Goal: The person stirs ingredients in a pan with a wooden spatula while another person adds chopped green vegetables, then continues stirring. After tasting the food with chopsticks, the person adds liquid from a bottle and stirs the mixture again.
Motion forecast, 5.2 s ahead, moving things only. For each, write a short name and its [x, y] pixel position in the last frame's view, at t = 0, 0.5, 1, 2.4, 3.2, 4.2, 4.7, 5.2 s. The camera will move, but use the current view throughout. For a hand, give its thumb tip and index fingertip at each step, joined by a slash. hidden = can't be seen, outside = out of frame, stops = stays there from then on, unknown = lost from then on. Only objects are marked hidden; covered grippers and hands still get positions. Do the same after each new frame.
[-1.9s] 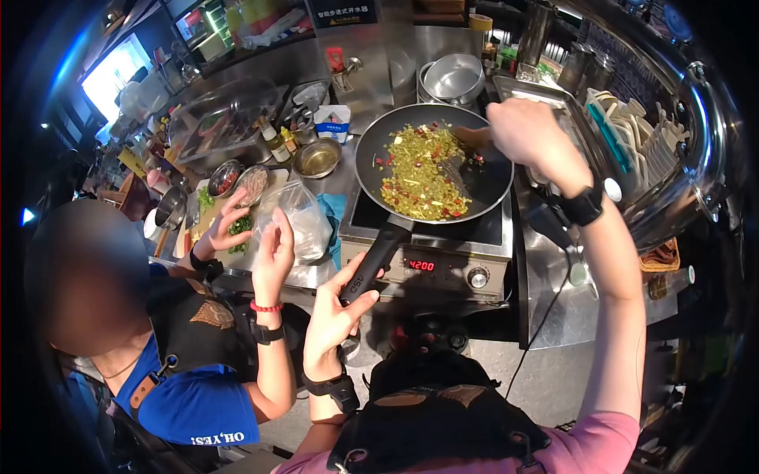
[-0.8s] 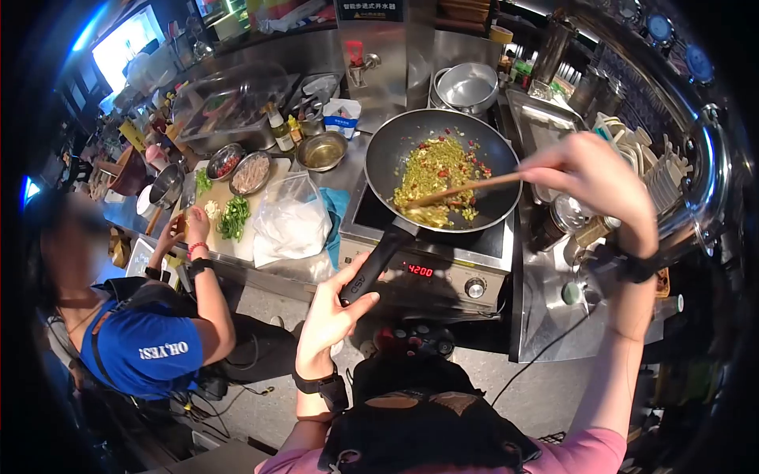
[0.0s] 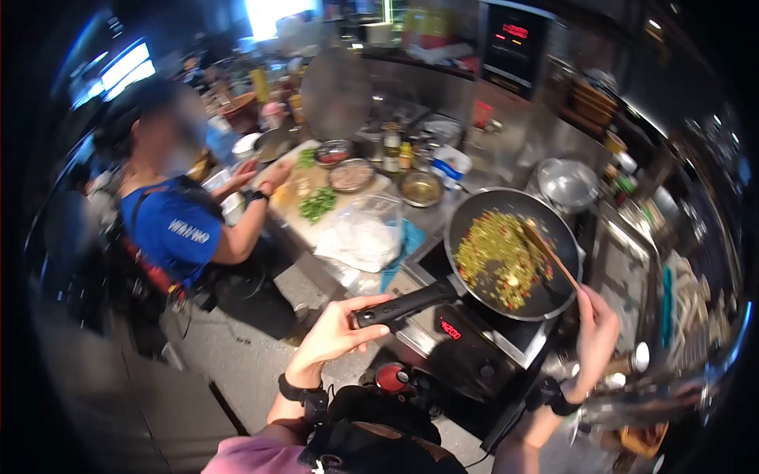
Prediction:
wooden spatula: [555, 260] [563, 260] [556, 258] [566, 313] [558, 301] [551, 233] [570, 293] [535, 257]
left hand: [389, 331]/[390, 299] [378, 327]/[371, 298] [394, 329]/[382, 298] [399, 316]/[392, 292] [398, 313]/[390, 287] [398, 313]/[393, 288] stops
right hand: [585, 294]/[587, 289] [598, 291]/[592, 287] [594, 288]/[591, 280] [595, 338]/[599, 328] [590, 334]/[597, 322] [576, 261]/[575, 253] [612, 294]/[615, 282] [564, 273]/[564, 266]

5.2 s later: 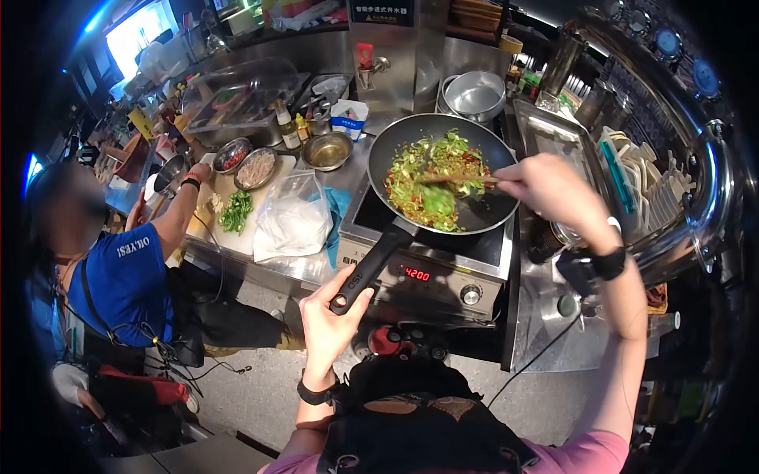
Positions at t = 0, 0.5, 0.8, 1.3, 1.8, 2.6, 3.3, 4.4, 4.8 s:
wooden spatula: [472, 179] [476, 144] [510, 169] [461, 142] [463, 189] [471, 173] [478, 206] [454, 158] [506, 225]
right hand: [508, 185]/[505, 177] [507, 152]/[508, 152] [555, 170]/[554, 162] [489, 154]/[486, 147] [501, 185]/[502, 181] [511, 172]/[512, 170] [531, 196]/[527, 190] [482, 178]/[473, 167] [555, 225]/[551, 222]

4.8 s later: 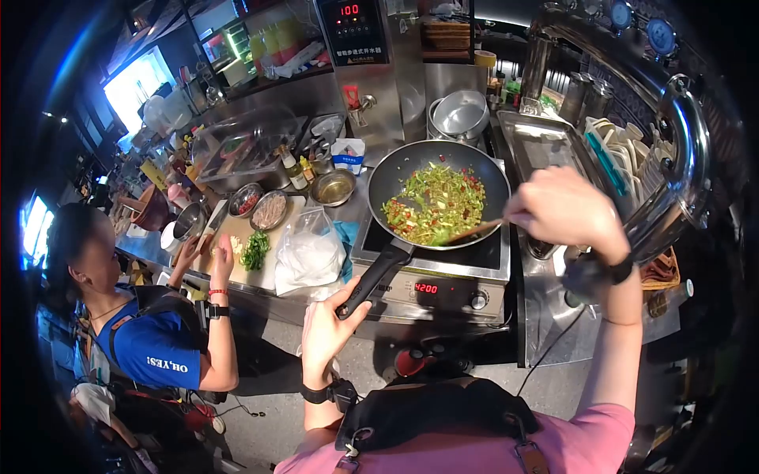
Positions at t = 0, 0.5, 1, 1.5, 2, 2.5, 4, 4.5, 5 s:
wooden spatula: [484, 226] [441, 195] [440, 177] [480, 217] [430, 176] [461, 192] hidden hidden hidden
black frying pan: [439, 194] [436, 193] [432, 193] [423, 194] [421, 196] [419, 196] hidden hidden [391, 222]
right hand: [528, 218]/[526, 216] [473, 205]/[462, 190] [465, 177]/[467, 172] [525, 209]/[521, 200] [454, 191]/[450, 180] [488, 191]/[487, 185] unknown

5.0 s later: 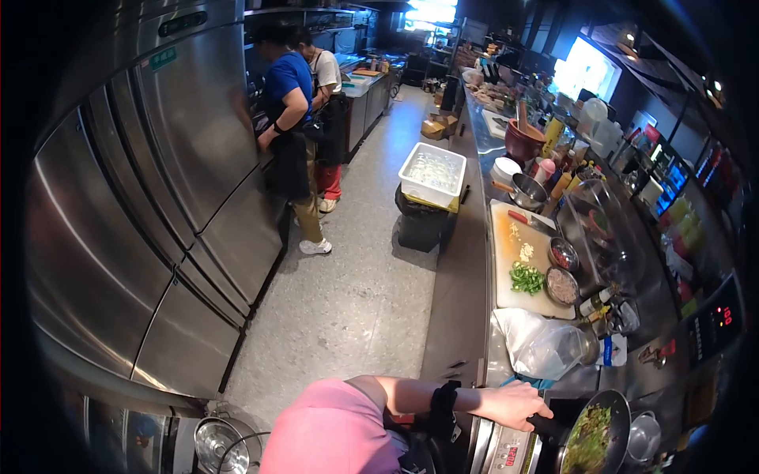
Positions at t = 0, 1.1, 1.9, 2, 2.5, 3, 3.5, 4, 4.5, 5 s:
wooden spatula: hidden [603, 452] [608, 465] [606, 473] [627, 447] outside [606, 457] [623, 450] outside [612, 449]
black frying pan: [595, 437] [607, 450] stops
right hand: outside/[610, 473] outside/[602, 467] outside outside [620, 473]/[625, 467] outside outside [623, 467]/[624, 465] outside [600, 473]/[608, 462]

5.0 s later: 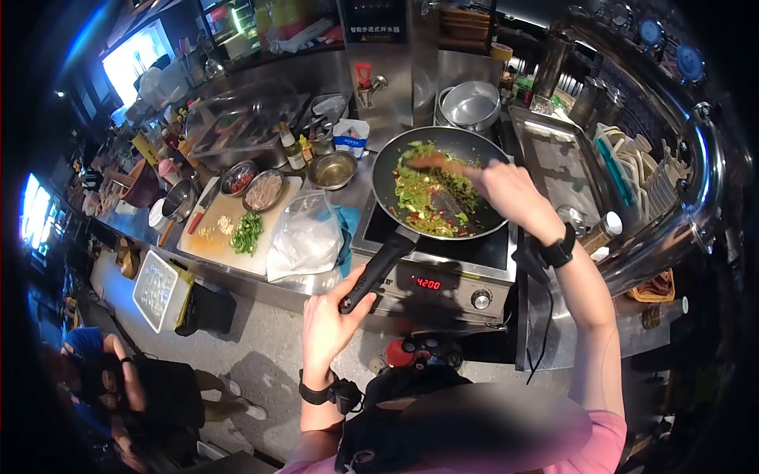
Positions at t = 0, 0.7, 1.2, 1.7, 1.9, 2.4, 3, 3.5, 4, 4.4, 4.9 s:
wooden spatula: [451, 166] [521, 215] hidden hidden hidden [533, 222] [518, 215] [441, 156] [482, 210] [449, 148] [495, 201]
black frying pan: [444, 182] [459, 181] [448, 175] [443, 164] [440, 165] [440, 180] [451, 179] [440, 179] stops
left hand: [370, 296]/[360, 267] [365, 296]/[345, 276] [399, 275]/[383, 256] [389, 270]/[373, 252] [382, 273]/[365, 254] [361, 288]/[336, 270] [385, 292]/[368, 264] [377, 289]/[366, 264] stops
right hand: [479, 182]/[468, 170] [538, 239]/[536, 218] [556, 246]/[563, 246] [545, 244]/[542, 249] [557, 251]/[553, 253] [530, 256]/[530, 245] [557, 215]/[559, 210] [471, 167]/[466, 158] [521, 199]/[517, 193] [481, 162]/[474, 151] [534, 184]/[527, 183]

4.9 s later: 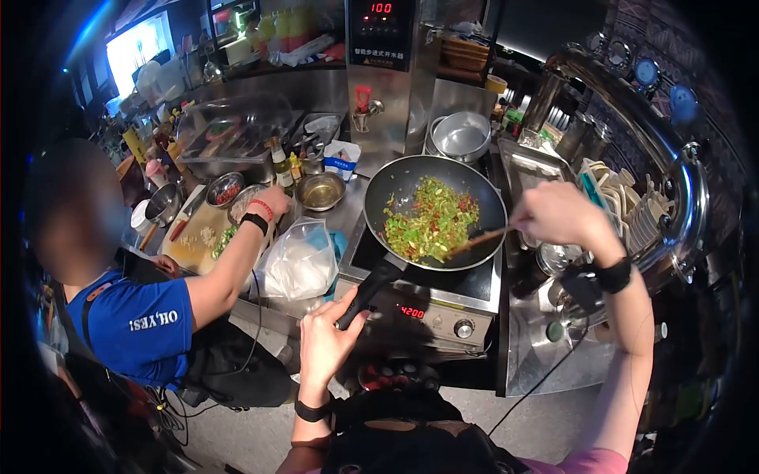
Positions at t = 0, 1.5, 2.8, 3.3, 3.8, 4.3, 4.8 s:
wooden spatula: [486, 236] [473, 226] [460, 190] [476, 231] [435, 210] [471, 218] [505, 219]
black frying pan: [434, 212] [436, 210] [442, 212] [440, 211] [438, 211] [444, 212] [451, 210]
right hand: [525, 221]/[518, 219] [510, 223]/[501, 215] [487, 205]/[480, 194] [515, 230]/[512, 225] [467, 226]/[462, 213] [501, 231]/[499, 224] [532, 246]/[532, 236]

